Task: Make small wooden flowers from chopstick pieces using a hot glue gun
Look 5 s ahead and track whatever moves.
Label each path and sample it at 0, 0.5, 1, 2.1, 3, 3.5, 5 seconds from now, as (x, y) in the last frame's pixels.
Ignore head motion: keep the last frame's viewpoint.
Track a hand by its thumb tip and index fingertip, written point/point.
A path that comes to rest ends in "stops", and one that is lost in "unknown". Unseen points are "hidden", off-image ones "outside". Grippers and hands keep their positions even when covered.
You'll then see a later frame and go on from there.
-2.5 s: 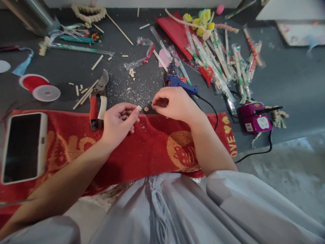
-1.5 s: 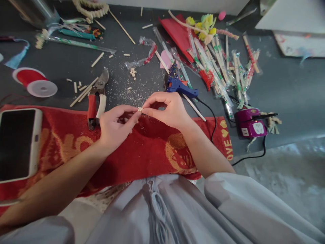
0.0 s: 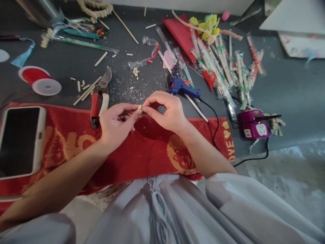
right hand: (142, 107)/(143, 111) (143, 108)/(145, 112) (144, 107)/(146, 111) (148, 111)/(150, 115) (147, 108)/(148, 112) (150, 114)/(152, 114) (182, 90)/(183, 81)

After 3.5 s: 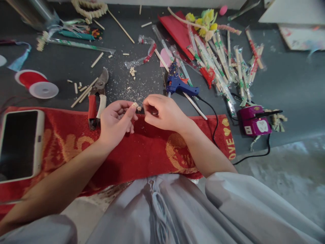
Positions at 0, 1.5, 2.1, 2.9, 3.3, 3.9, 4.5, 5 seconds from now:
blue hot glue gun: (177, 83) (174, 81) (184, 57) (157, 86) (157, 86) (155, 87) (143, 101) (140, 103)
small wooden flower of glued chopstick pieces: (135, 105) (135, 105) (126, 99) (122, 98) (122, 98) (121, 97) (114, 93) (116, 93)
left hand: (137, 106)/(134, 107) (137, 107)/(133, 107) (129, 101)/(125, 102) (126, 98)/(122, 100) (126, 99)/(122, 101) (124, 96)/(122, 103) (115, 94)/(115, 101) (117, 92)/(117, 103)
right hand: (147, 114)/(149, 114) (180, 89)/(181, 79) (178, 75)/(176, 82) (160, 100)/(163, 108) (158, 100)/(165, 110) (155, 102)/(161, 111) (147, 111)/(151, 110) (147, 113)/(150, 107)

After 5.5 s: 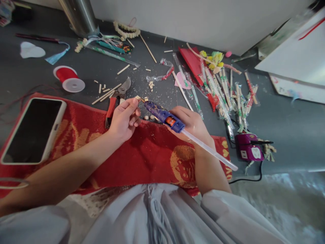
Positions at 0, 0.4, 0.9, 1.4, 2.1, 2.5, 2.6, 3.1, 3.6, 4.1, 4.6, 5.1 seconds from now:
blue hot glue gun: (165, 117) (167, 116) (185, 106) (190, 106) (194, 110) stops
small wooden flower of glued chopstick pieces: (138, 98) (140, 100) (141, 100) (148, 106) (151, 108) (155, 112) stops
tiny cut chopstick piece: hidden hidden (165, 124) (165, 124) (164, 120) (164, 117) (166, 115) (161, 115) (158, 116) (158, 116) (158, 117) hidden
left hand: (137, 99)/(137, 104) (144, 97)/(139, 104) (145, 101)/(140, 102) (151, 107)/(146, 106) (155, 108)/(149, 109) (156, 114)/(152, 112) (158, 117)/(154, 115) (159, 117)/(154, 117) (156, 117)/(153, 116) (154, 118)/(154, 117) (154, 119)/(156, 116) (155, 116)/(154, 115)
right hand: (164, 124)/(165, 120) (165, 125)/(166, 119) (177, 118)/(179, 114) (193, 114)/(194, 103) (166, 122)/(164, 125) (162, 118)/(163, 119) (164, 116)/(163, 116) (160, 114)/(158, 114) (157, 115)/(154, 117) (158, 115)/(156, 117) (159, 117)/(157, 118) (160, 115)/(158, 115)

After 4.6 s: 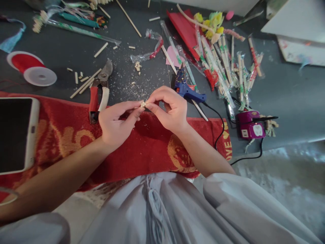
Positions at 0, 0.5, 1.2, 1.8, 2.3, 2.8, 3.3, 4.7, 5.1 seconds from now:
small wooden flower of glued chopstick pieces: (143, 104) (142, 102) (139, 98) (141, 98) (143, 101) (144, 102) (143, 102) (138, 96) (143, 101)
left hand: (142, 108)/(144, 104) (142, 104)/(141, 103) (142, 96)/(142, 101) (142, 96)/(138, 106) (146, 100)/(139, 107) (149, 103)/(143, 103) (147, 105)/(143, 104) (138, 97)/(138, 101) (146, 104)/(143, 103)
right hand: (146, 104)/(145, 106) (147, 102)/(146, 102) (142, 108)/(146, 106) (139, 105)/(148, 101) (144, 104)/(144, 105) (147, 103)/(148, 109) (148, 104)/(149, 111) (140, 108)/(142, 100) (142, 103)/(142, 106)

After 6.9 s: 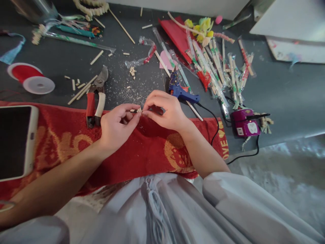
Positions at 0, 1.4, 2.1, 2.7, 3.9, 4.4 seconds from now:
right hand: (141, 112)/(144, 113) (139, 115)/(144, 114) (141, 106)/(143, 108) (138, 115)/(139, 109) stops

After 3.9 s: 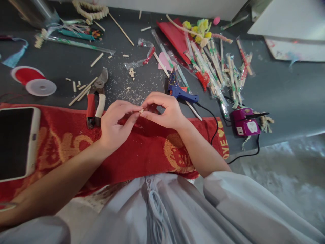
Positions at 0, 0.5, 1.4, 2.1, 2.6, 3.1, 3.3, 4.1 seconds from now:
small wooden flower of glued chopstick pieces: (142, 110) (141, 111) (141, 108) (140, 110) (141, 110) (141, 110) (141, 107) (146, 97)
left hand: (139, 114)/(142, 112) (138, 114)/(140, 113) (140, 110)/(136, 112) (139, 109)/(139, 114) (141, 110)/(140, 115) (140, 109)/(135, 115) (142, 108)/(134, 114) (140, 108)/(138, 107)
right hand: (138, 116)/(141, 111) (138, 116)/(140, 111) (140, 112)/(141, 108) (141, 114)/(140, 108) (140, 115)/(139, 109) (141, 112)/(139, 109) (141, 111)/(137, 105) (146, 102)/(141, 98)

